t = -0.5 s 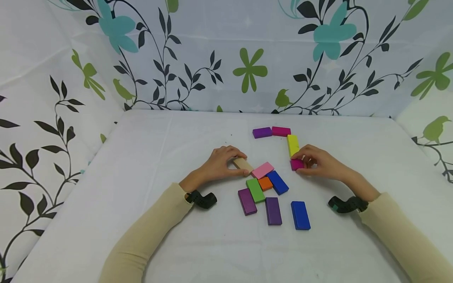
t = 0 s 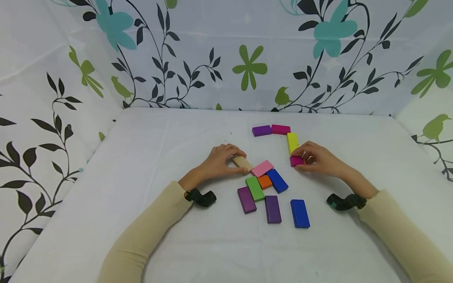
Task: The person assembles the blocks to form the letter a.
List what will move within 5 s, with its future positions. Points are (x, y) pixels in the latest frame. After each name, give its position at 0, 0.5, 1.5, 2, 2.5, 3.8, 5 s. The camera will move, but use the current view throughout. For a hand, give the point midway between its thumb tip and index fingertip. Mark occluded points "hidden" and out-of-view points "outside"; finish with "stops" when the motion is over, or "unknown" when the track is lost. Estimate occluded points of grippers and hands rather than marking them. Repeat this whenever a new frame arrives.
light pink block: (263, 168) (263, 168) (263, 168) (263, 168) (261, 170) (265, 170) (278, 161)
right hand: (291, 162) (291, 161) (284, 164) (274, 165) (260, 169) (261, 171) (275, 163)

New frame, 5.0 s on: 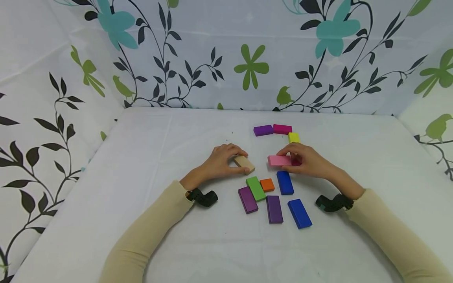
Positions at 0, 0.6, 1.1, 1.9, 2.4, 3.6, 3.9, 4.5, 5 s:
natural wood block: (244, 164) (244, 164) (244, 164) (244, 164) (245, 164) (248, 162) (250, 161) (253, 160) (256, 161)
right hand: (276, 162) (278, 160) (278, 161) (279, 160) (283, 156) (295, 157) stops

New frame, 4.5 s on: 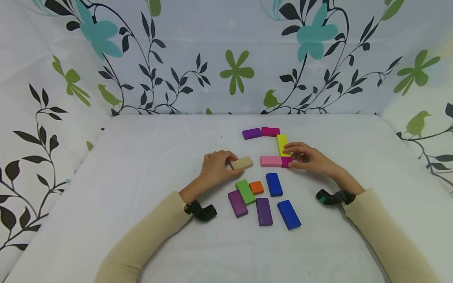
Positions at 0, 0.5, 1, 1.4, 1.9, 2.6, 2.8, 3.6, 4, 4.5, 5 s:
natural wood block: (241, 164) (244, 164) (249, 165) stops
left hand: (236, 166) (238, 167) (244, 168) (244, 168) (241, 163) (234, 171) (235, 178) (241, 193) (241, 191) (239, 189) (237, 186)

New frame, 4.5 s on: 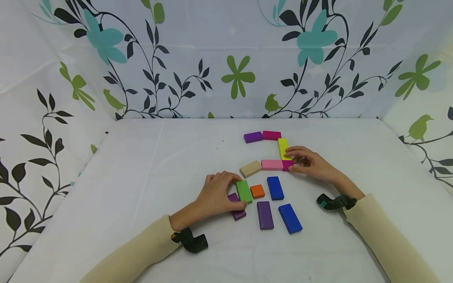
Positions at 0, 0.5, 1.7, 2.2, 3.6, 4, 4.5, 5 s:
plum purple block: (237, 207) (237, 207) (237, 207) (234, 204) (249, 214) stops
left hand: (240, 192) (238, 189) (232, 187) (229, 200) (240, 210) (241, 210) (242, 187) (242, 190)

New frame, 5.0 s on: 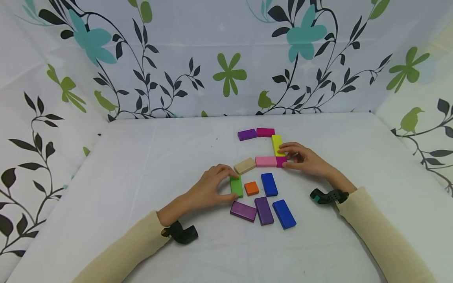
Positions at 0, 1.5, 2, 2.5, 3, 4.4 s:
plum purple block: (243, 211) (253, 204) stops
left hand: (235, 188) (246, 204) (243, 202) (237, 185) (234, 179) (234, 179)
right hand: (277, 159) (277, 159) (277, 159) (277, 159) (278, 158) (273, 174)

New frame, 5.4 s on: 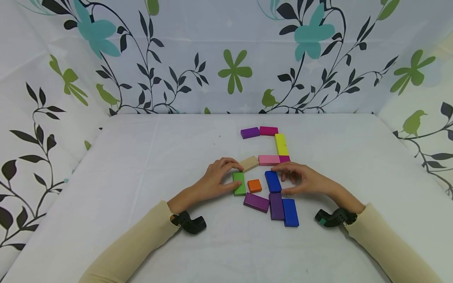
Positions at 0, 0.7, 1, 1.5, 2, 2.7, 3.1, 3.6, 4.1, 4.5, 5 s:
blue block: (273, 182) (276, 183) (278, 184) (285, 184) (288, 182) (290, 177) stops
right hand: (274, 180) (275, 183) (277, 183) (284, 183) (288, 181) (291, 176) (291, 175) (292, 173) (294, 171) (292, 177) (282, 190)

